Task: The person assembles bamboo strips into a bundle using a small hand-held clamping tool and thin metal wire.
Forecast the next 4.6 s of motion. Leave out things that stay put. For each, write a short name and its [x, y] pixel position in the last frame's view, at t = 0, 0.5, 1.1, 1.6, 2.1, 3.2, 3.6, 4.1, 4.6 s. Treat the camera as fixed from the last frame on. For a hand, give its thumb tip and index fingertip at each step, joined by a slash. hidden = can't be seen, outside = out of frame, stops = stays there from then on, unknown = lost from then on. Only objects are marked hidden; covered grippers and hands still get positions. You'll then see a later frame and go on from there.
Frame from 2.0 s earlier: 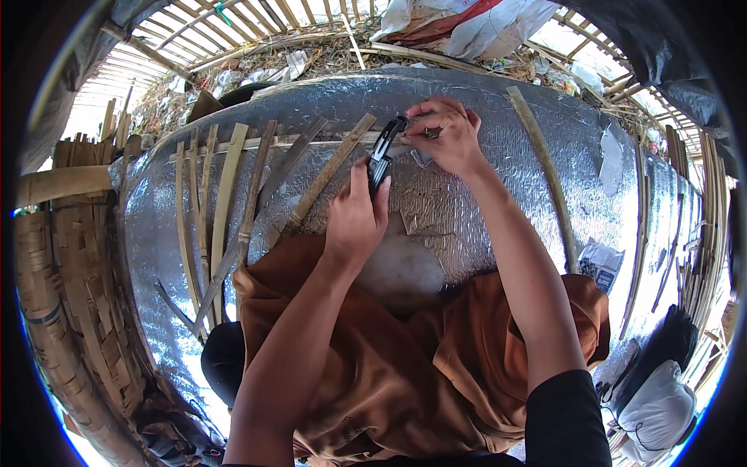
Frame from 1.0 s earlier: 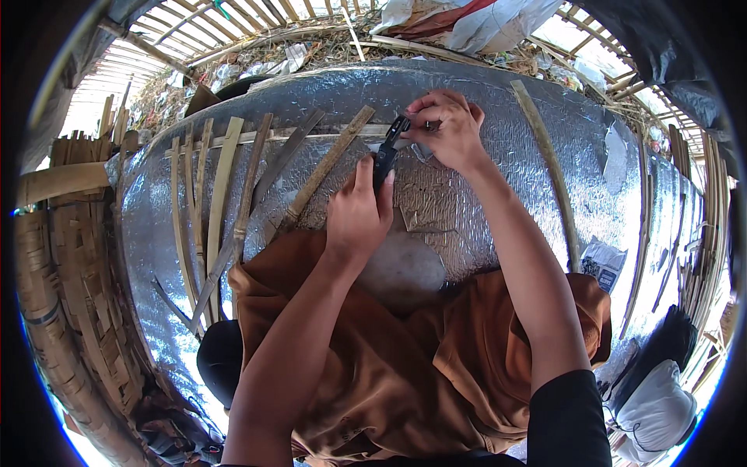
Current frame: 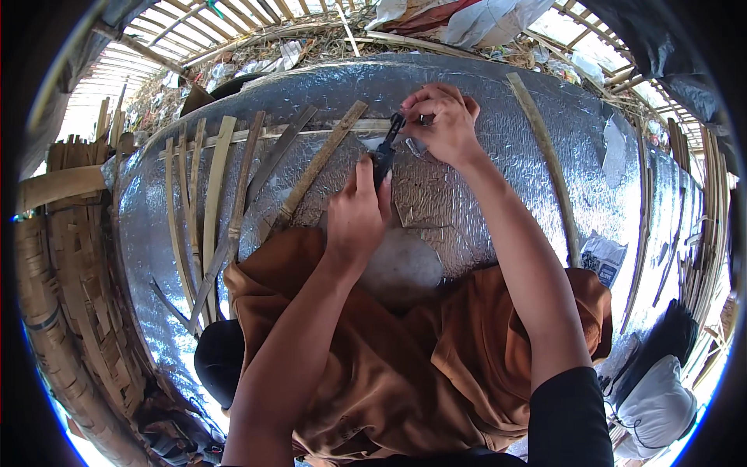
black multi-tool hammer: [385, 149] [386, 151] [382, 147] [373, 147] [363, 141] [360, 138] [363, 136] [371, 139] [371, 138]
left hand: [383, 176]/[366, 157] [385, 177]/[369, 158] [383, 173]/[367, 154] [380, 170]/[362, 154] [373, 164]/[354, 150] [371, 159]/[354, 151] [373, 159]/[358, 155] [378, 162]/[364, 153] [378, 161]/[364, 151]

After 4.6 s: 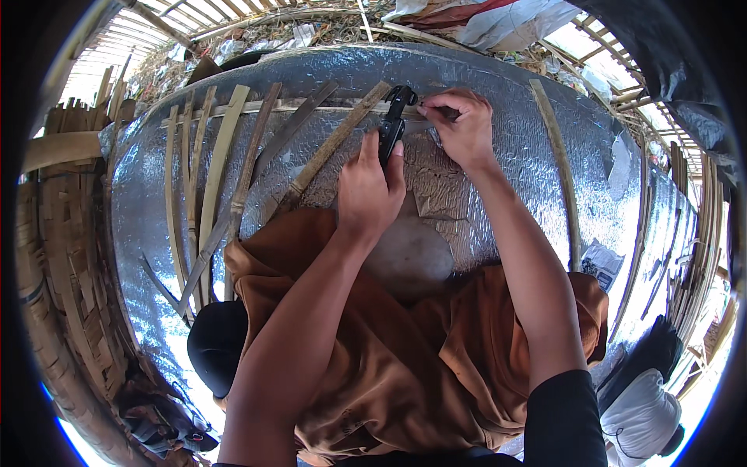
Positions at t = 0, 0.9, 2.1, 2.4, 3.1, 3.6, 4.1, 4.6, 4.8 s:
black multi-tool hammer: [393, 123] [385, 120] [401, 127] [398, 121] [400, 128] [402, 128] [399, 131] [375, 121] [383, 120]

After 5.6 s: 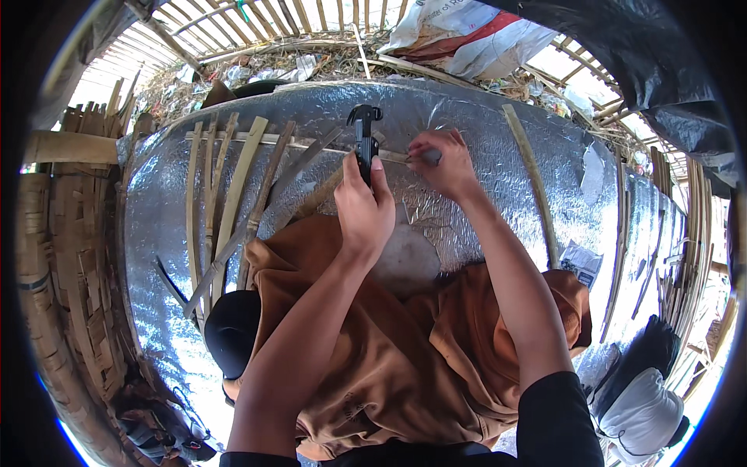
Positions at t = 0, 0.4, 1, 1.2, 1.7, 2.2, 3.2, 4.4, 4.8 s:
black multi-tool hammer: [365, 142] [339, 222] [415, 247] [479, 320] [481, 332] [521, 213] [477, 178] [435, 178] [435, 175]
left hand: [377, 163]/[366, 158] [351, 241]/[347, 234] [392, 277]/[395, 281] [446, 357]/[448, 337] [520, 457]/[550, 447] outside [427, 207]/[413, 162] [422, 205]/[411, 163] [419, 205]/[410, 163]
right hand: [414, 165]/[413, 149] [433, 177]/[443, 142] [554, 350]/[593, 326] [508, 419]/[571, 387] [476, 327]/[466, 312] [521, 198]/[515, 207] [461, 195]/[463, 199] [432, 203]/[447, 189] [431, 203]/[448, 185]

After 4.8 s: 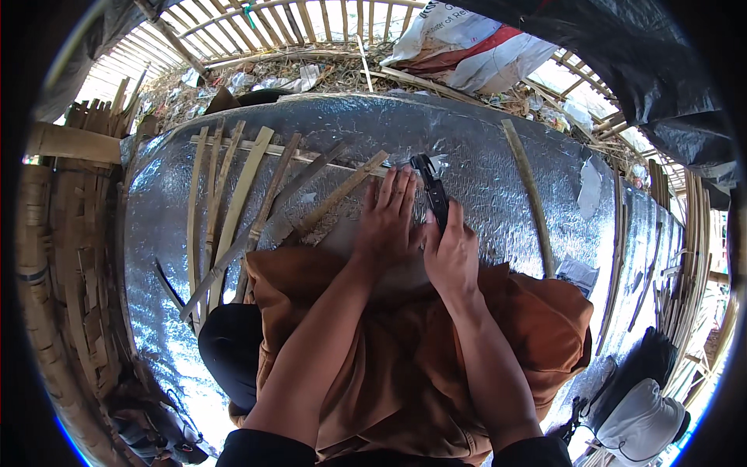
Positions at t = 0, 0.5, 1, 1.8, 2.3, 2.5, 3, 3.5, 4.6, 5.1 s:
black multi-tool hammer: [434, 189] [428, 195] [429, 194] [429, 196] [430, 196] [450, 184] [451, 184] [437, 186] stops

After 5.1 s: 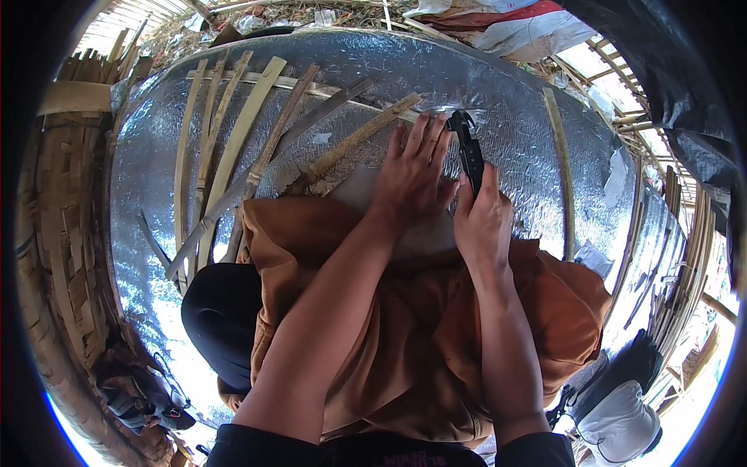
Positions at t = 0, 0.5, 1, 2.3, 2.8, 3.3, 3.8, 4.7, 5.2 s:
black multi-tool hammer: [470, 149] [469, 150] [470, 149] [469, 148] [474, 148] [475, 150] [468, 151] [497, 150] [496, 151]
right hand: [463, 179]/[478, 168] [462, 178]/[476, 169] [464, 178]/[477, 167] [462, 183]/[480, 165] [465, 178]/[485, 160] [471, 181]/[494, 164] [467, 182]/[489, 165] [475, 177]/[498, 160] [471, 180]/[493, 162]

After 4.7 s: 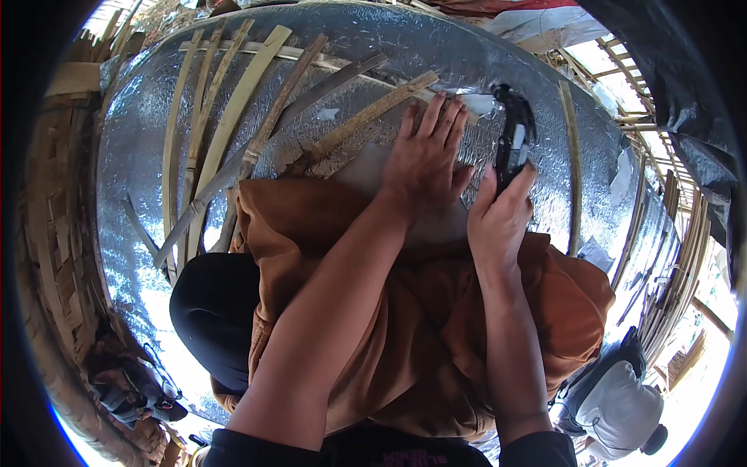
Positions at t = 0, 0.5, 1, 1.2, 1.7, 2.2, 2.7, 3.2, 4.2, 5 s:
black multi-tool hammer: [512, 140] [510, 141] [520, 140] [523, 140] [486, 138] [485, 138] [482, 139] [484, 137] [494, 137] [481, 138]
right hand: [488, 166]/[513, 150] [482, 169]/[506, 152] [496, 169]/[524, 153] [495, 171]/[521, 155] [478, 166]/[501, 147] [476, 166]/[491, 151] [473, 166]/[493, 151] [474, 167]/[493, 149] [479, 166]/[499, 149] [473, 168]/[493, 150]

